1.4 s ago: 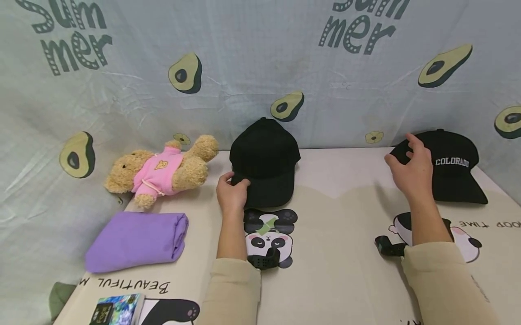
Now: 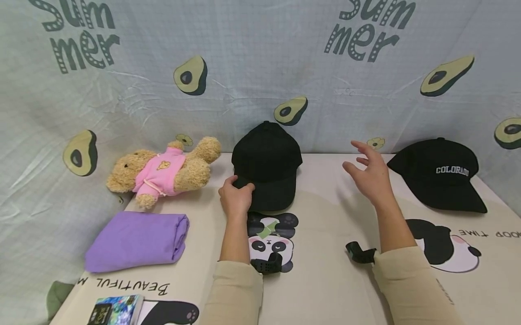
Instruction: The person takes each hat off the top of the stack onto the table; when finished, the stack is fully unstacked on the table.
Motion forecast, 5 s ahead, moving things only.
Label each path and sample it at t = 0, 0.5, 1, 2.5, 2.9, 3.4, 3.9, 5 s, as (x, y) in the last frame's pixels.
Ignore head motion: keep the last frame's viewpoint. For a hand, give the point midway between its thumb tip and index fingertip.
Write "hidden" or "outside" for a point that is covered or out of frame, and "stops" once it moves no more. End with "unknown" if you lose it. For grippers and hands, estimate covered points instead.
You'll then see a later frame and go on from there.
right hand: (345, 153) (338, 151) (328, 152) (299, 160) (296, 162) (288, 169) stops

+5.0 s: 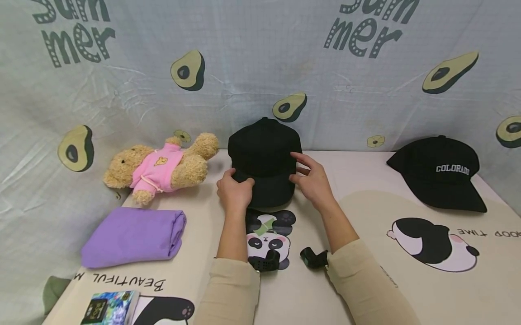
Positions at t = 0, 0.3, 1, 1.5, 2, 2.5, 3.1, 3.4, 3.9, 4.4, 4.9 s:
plain black cap: (265, 163) (266, 164) (269, 160) (274, 157) (278, 156) (282, 155) (290, 153) (292, 153) (298, 150) (307, 150) (315, 151)
left hand: (239, 174) (240, 173) (245, 169) (250, 166) (255, 163) (259, 162) (265, 161) (268, 161) (274, 160) (280, 162) (289, 164)
right hand: (287, 164) (288, 163) (293, 159) (299, 156) (303, 154) (307, 154) (315, 151) (318, 151) (326, 149) (333, 149) (342, 149)

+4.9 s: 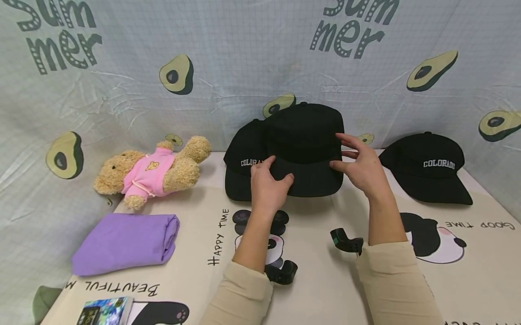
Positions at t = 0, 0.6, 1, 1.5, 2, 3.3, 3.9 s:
plain black cap: (304, 151) (315, 154) (319, 156) (329, 160) (335, 168) (349, 172) (350, 170)
left hand: (279, 164) (290, 169) (298, 172) (308, 177) (315, 184) (331, 187) (332, 186)
right hand: (330, 148) (341, 149) (347, 151) (357, 155) (361, 158) (373, 164) (368, 163)

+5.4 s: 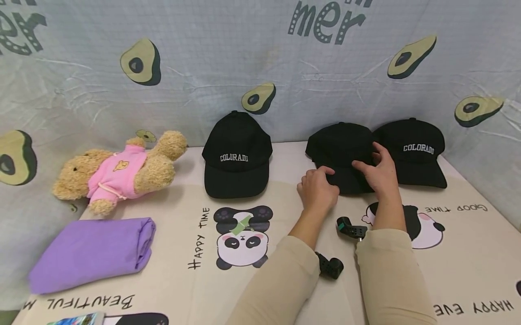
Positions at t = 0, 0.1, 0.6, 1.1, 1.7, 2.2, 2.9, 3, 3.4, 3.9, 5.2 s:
left hand: (329, 179) (330, 179) (333, 178) (340, 177) (342, 180) (345, 179) (334, 172) (331, 170) (316, 163) (300, 158) (288, 159)
right hand: (361, 150) (363, 150) (365, 150) (368, 150) (373, 150) (376, 150) (374, 146) (374, 144) (369, 134) (347, 130) (311, 131)

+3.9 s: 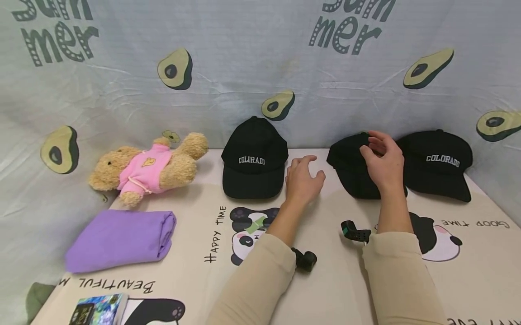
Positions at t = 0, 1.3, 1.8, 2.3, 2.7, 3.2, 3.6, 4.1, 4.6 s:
left hand: (315, 163) (304, 163) (292, 159) (277, 155) (264, 153) (248, 155) (240, 159) (233, 165) (232, 169)
right hand: (363, 138) (328, 137) (317, 140) (308, 144) (301, 147) (292, 152) (288, 155) (280, 161) (275, 162)

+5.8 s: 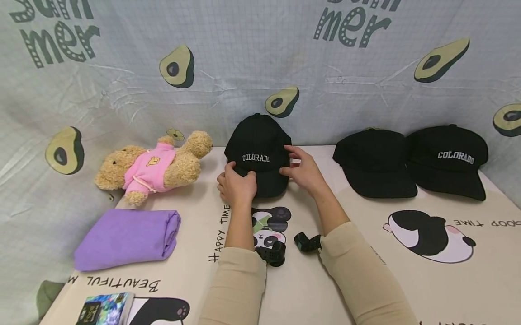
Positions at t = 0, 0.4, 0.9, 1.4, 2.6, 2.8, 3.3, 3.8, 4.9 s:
black COLORADO cap: (258, 155) (258, 153) (261, 151) (262, 148) (271, 139) (275, 137) (288, 137) (297, 138) (309, 152)
left hand: (239, 167) (239, 165) (241, 163) (242, 160) (254, 151) (257, 151) (269, 152) (278, 154) (296, 164)
right hand: (279, 158) (281, 155) (283, 154) (284, 151) (297, 140) (300, 141) (311, 142) (320, 143) (331, 157)

